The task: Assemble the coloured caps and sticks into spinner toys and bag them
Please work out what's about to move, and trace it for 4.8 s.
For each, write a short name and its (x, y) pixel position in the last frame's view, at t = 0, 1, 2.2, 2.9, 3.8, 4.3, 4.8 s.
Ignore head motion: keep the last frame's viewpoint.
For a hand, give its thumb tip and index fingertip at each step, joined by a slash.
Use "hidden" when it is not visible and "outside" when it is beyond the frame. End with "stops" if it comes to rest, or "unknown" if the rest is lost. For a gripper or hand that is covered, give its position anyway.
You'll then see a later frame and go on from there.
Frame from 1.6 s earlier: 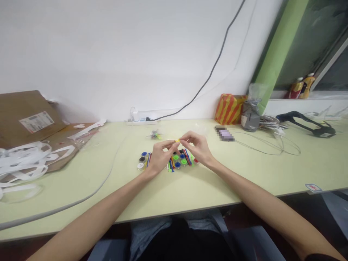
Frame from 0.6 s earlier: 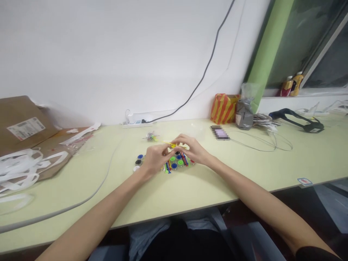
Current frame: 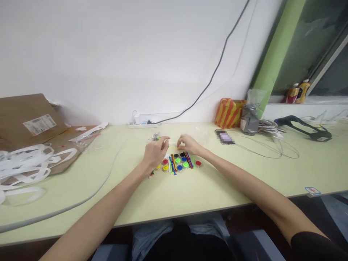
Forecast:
red cap: (198, 164) (198, 163) (181, 149) (181, 149) (184, 147) stops
red stick: (189, 159) (189, 159) (190, 160) (190, 156) (182, 143) (184, 141) (184, 141)
left hand: (168, 142)/(170, 140) (178, 152)/(183, 151) (182, 152)/(180, 148) (183, 152)/(180, 151) (185, 150)/(183, 146) stops
right hand: (178, 149)/(178, 148) (197, 165)/(198, 163) (189, 159)/(188, 161) (189, 148)/(189, 151) (184, 142)/(185, 145) (185, 141)/(185, 151) (185, 141)/(185, 150)

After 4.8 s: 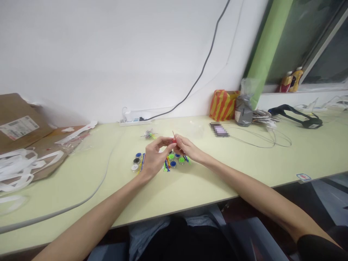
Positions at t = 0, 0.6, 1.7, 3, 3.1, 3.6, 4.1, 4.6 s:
red stick: (175, 137) (165, 136) (168, 140) stops
black cap: (176, 150) (176, 150) (176, 150) (169, 142) (169, 142) (168, 142) (168, 142) (171, 143)
black stick: (182, 154) (182, 154) (182, 154) (183, 153) (182, 152) (178, 152) (176, 147) (171, 138)
left hand: (177, 144)/(174, 141) (160, 139)/(162, 130) (160, 146)/(168, 147) (170, 144)/(171, 141) (171, 145)/(172, 141) (172, 145)/(171, 142) (172, 145)/(171, 142) (174, 146)/(172, 144)
right hand: (175, 137)/(177, 146) (172, 136)/(173, 137) (178, 147)/(176, 149) (181, 149)/(180, 151) (181, 145)/(180, 147) (179, 145)/(178, 146) (180, 148)/(179, 150) (173, 143)/(175, 141)

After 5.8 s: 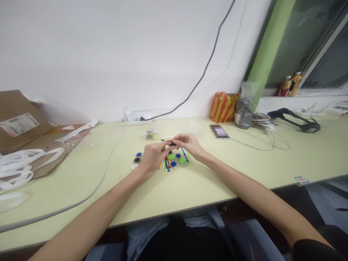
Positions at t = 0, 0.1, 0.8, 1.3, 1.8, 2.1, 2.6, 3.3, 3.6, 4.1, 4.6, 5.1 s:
black cap: (172, 144) (172, 143) (171, 142) (172, 143) (174, 144) (175, 147) (175, 150) (172, 143) (172, 144) (174, 147) (173, 144) (188, 125)
black stick: (167, 141) (167, 141) (169, 142) (170, 138) (170, 142) (171, 145) (173, 147) (169, 141) (169, 142) (171, 146) (170, 142) (187, 121)
left hand: (174, 146)/(171, 146) (173, 146)/(171, 146) (170, 144)/(167, 147) (172, 145)/(172, 145) (170, 147)/(166, 151) (167, 148)/(167, 153) (167, 149)/(168, 154) (168, 146)/(168, 150) (170, 146)/(169, 150) (170, 149)/(167, 155) (172, 147)/(170, 149) (167, 142)/(166, 144)
right hand: (172, 141)/(171, 142) (173, 140)/(171, 142) (169, 148)/(169, 142) (174, 141)/(174, 140) (174, 142)/(172, 143) (175, 145)/(176, 143) (177, 150)/(177, 149) (170, 150)/(167, 143) (170, 150)/(168, 144) (174, 149)/(173, 149) (173, 141)/(173, 145) (187, 123)/(187, 125)

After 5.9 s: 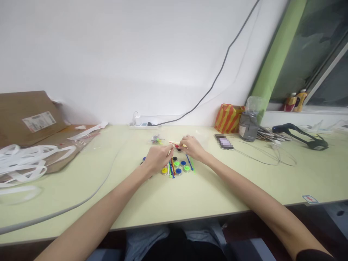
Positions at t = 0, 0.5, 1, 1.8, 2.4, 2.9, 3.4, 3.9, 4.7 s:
blue cap: (183, 163) (183, 159) (182, 148) (179, 151) stops
blue stick: (190, 162) (190, 162) (190, 162) (190, 162) (184, 151) (181, 148) stops
left hand: (172, 150)/(172, 152) (174, 152)/(179, 151) (183, 157)/(184, 149) (179, 154)/(177, 155) (181, 156)/(180, 153) (182, 158)/(181, 154) (182, 156)/(180, 153) (182, 155)/(180, 153) (184, 154)/(181, 156)
right hand: (179, 149)/(180, 150) (183, 160)/(181, 162) (183, 149)/(183, 150) (190, 160)/(189, 162) (181, 153)/(184, 151) (181, 151)/(181, 150) (181, 151)/(180, 151) (181, 151)/(180, 151) (182, 152)/(184, 152)

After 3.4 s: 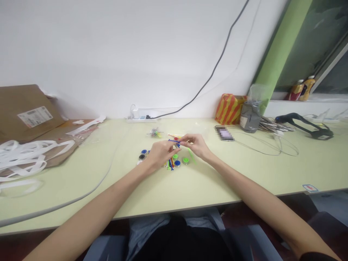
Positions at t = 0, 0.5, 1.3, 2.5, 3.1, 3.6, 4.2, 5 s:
blue stick: (175, 141) (175, 142) (175, 142) (174, 140) (179, 137) (177, 142) (185, 142) (185, 142)
green cap: (185, 160) (185, 160) (185, 160) (185, 160) (185, 160) (185, 160) (188, 156) (179, 142)
left hand: (181, 148)/(178, 145) (180, 147)/(178, 146) (182, 146)/(179, 149) (181, 142)/(179, 150) (178, 142)/(178, 141) (169, 139)/(171, 141) (179, 149)/(184, 148) (179, 147)/(179, 144)
right hand: (179, 143)/(178, 143) (179, 144)/(178, 143) (179, 144)/(182, 144) (180, 142)/(176, 140) (183, 139)/(183, 140) (181, 143)/(179, 143) (186, 156)/(186, 157) (183, 144)/(182, 143)

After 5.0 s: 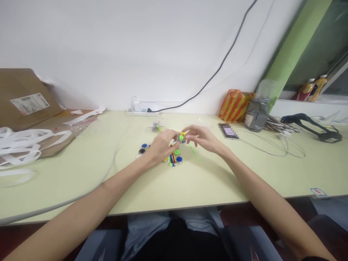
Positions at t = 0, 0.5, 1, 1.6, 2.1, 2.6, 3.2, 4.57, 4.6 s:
green cap: (182, 138) (181, 142) (181, 141) (180, 141) (180, 140) (179, 137) (189, 146) stops
green stick: (193, 150) (195, 152) (182, 137) (178, 139) (178, 138) (179, 135) (185, 145) (186, 142) (186, 142)
clear plastic bag: (203, 122) (203, 122) (203, 122) (203, 122) (203, 122) (203, 122) (203, 122) (190, 121) (187, 123)
left hand: (181, 143)/(181, 140) (182, 146)/(175, 148) (181, 146)/(177, 147) (181, 144)/(177, 148) (181, 143)/(177, 149) (179, 140)/(175, 145) (163, 132)/(166, 131) (179, 139)/(178, 114) (179, 140)/(178, 114)
right hand: (185, 140)/(185, 138) (194, 152)/(196, 152) (182, 140)/(184, 138) (181, 143)/(181, 141) (182, 140)/(182, 138) (181, 137)/(178, 133) (190, 146)/(188, 146) (201, 119)/(200, 123) (199, 120)/(198, 124)

